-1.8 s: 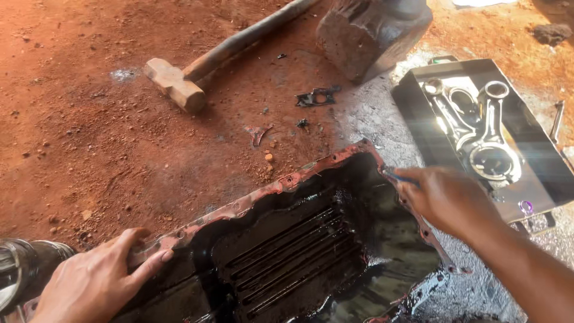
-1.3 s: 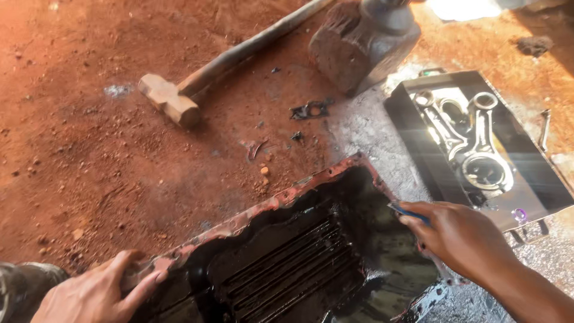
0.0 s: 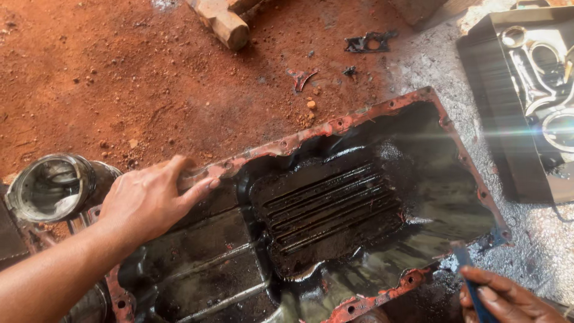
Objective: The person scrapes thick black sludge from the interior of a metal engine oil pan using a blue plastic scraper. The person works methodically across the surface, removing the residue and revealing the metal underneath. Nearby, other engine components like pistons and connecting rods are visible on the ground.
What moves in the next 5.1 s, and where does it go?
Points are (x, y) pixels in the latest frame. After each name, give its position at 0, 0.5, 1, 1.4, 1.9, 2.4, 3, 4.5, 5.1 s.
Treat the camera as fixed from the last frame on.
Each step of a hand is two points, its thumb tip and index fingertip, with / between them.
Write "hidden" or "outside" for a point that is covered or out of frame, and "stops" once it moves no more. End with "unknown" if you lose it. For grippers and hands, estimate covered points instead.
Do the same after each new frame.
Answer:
blue hacksaw blade scraper: (475, 292) (511, 301) (510, 261) (495, 260) (479, 267) (476, 278) (487, 276) (493, 274) (478, 289)
oily metal engine oil pan with red rim: (300, 220) (296, 229) (301, 236) (311, 236) (306, 223) (309, 219) (300, 214) stops
left hand: (210, 183)/(186, 167) (397, 314)/(369, 285) (386, 295)/(379, 290) (308, 233)/(296, 225) (359, 305)/(357, 299) (152, 199)/(110, 186) (125, 177)/(109, 184) (146, 189)/(112, 175) (146, 188)/(114, 180)
right hand: (485, 294)/(465, 275) (516, 312)/(508, 264) (478, 279)/(472, 285) (462, 279)/(457, 283) (446, 279)/(440, 283) (437, 280)/(436, 285) (422, 288)/(428, 277) (414, 280)/(421, 282) (408, 290)/(417, 287)

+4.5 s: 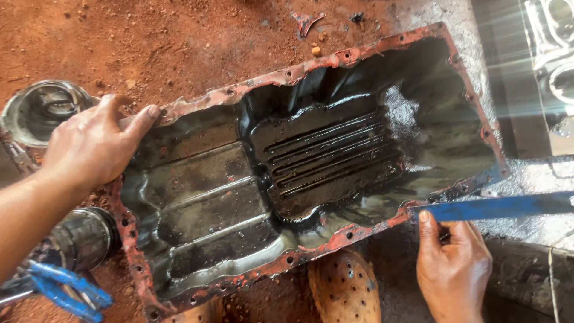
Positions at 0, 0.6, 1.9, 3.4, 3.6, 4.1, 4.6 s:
blue hacksaw blade scraper: (499, 207) (482, 222) (469, 220) (504, 211) (530, 232) (529, 209) (531, 198)
oily metal engine oil pan with red rim: (305, 166) (305, 165) (306, 164) (300, 167) (301, 166) (296, 169) (292, 167)
left hand: (153, 115)/(117, 103) (153, 115)/(119, 109) (157, 111)/(124, 108) stops
right hand: (418, 217)/(425, 220) (411, 225)/(420, 224) (400, 228)/(409, 226) (432, 217)/(441, 221) (450, 213)/(458, 216) (453, 212)/(461, 209) (452, 201)/(460, 206)

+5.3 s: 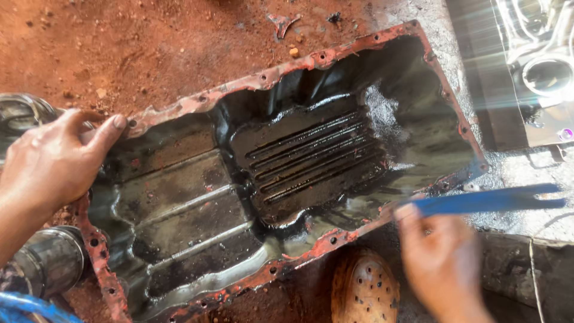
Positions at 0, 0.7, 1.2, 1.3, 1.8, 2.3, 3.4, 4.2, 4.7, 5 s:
blue hacksaw blade scraper: (480, 200) (500, 194) (501, 204) (495, 208) (484, 215) (484, 201) (502, 190) (464, 224) (442, 233) (427, 233)
left hand: (121, 125)/(94, 122) (119, 121)/(93, 122) (120, 123)/(95, 121) (118, 123)/(95, 122) (120, 122)/(95, 121) (118, 122)/(92, 123) (127, 121)/(100, 121) (118, 118)/(90, 117) stops
right hand: (406, 213)/(415, 215) (426, 205)/(433, 207) (420, 214)/(428, 214) (422, 214)/(431, 217) (414, 216)/(425, 216) (406, 207)/(419, 218) (418, 219)/(448, 238) (387, 225)/(399, 236) (361, 227)/(374, 242) (348, 236)/(361, 241)

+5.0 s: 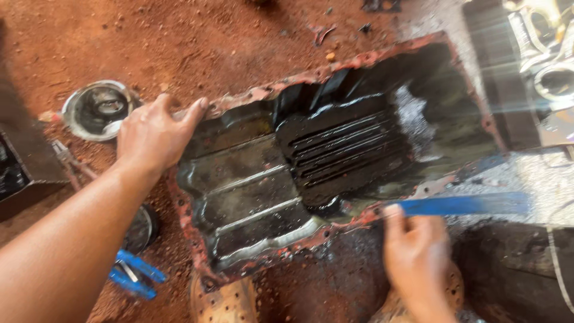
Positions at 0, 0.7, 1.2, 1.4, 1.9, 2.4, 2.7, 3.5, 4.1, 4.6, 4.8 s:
blue hacksaw blade scraper: (457, 205) (438, 208) (447, 206) (433, 217) (443, 223) (439, 208) (433, 211) (433, 212) (445, 202) (458, 212) (428, 221)
left hand: (203, 103)/(171, 109) (208, 99)/(174, 102) (207, 100)/(176, 101) (205, 101)/(174, 105) (206, 102)/(172, 101) (204, 101)/(170, 99) (205, 100)/(170, 98) (203, 101)/(170, 103) (200, 101)/(167, 101) (201, 102)/(168, 103) (206, 100)/(158, 80)
right hand: (388, 210)/(397, 216) (376, 216)/(387, 221) (385, 213)/(403, 231) (374, 230)/(384, 226) (378, 229)/(390, 231) (377, 223)/(380, 223) (372, 221)/(382, 221) (375, 223)/(389, 213) (378, 213)/(382, 220) (389, 213)/(396, 226) (363, 226)/(370, 231)

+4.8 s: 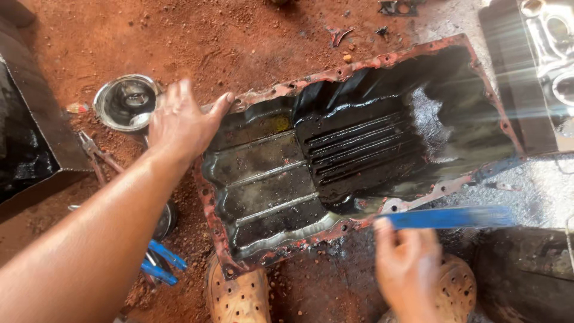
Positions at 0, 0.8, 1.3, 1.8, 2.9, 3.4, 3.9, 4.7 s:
blue hacksaw blade scraper: (446, 217) (414, 229) (459, 234) (514, 237) (445, 231) (448, 232) (435, 232) (413, 227)
oily metal engine oil pan with red rim: (347, 153) (348, 149) (352, 148) (354, 151) (359, 153) (344, 150) (338, 153) (336, 153)
left hand: (232, 95)/(187, 75) (364, 202)/(361, 207) (381, 219)/(368, 216) (374, 216)/(376, 216) (178, 139)/(160, 130) (194, 108)/(163, 100) stops
right hand: (381, 221)/(387, 226) (359, 238)/(365, 236) (391, 232)/(393, 225) (445, 222)/(443, 215) (377, 232)/(380, 236) (379, 224)/(384, 222) (364, 224)/(369, 225) (352, 229)/(359, 226)

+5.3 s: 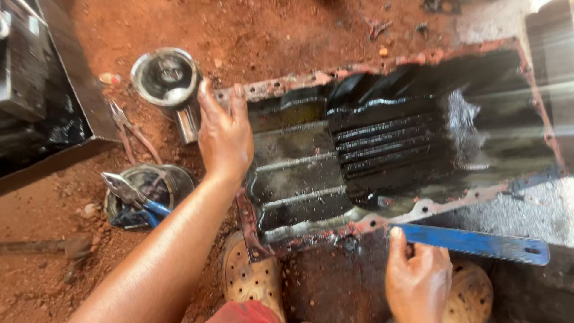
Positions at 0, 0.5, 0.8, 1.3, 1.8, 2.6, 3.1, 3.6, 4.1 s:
blue hacksaw blade scraper: (468, 242) (432, 243) (440, 241) (425, 240) (423, 235) (425, 243) (454, 245) (415, 248) (481, 237)
right hand: (394, 230)/(400, 231) (367, 236)/(374, 236) (373, 234)/(379, 232) (362, 238)/(370, 236) (362, 232)/(370, 230) (355, 235)/(361, 246) (381, 232)/(384, 234) (353, 240)/(365, 233) (406, 223)/(410, 235)

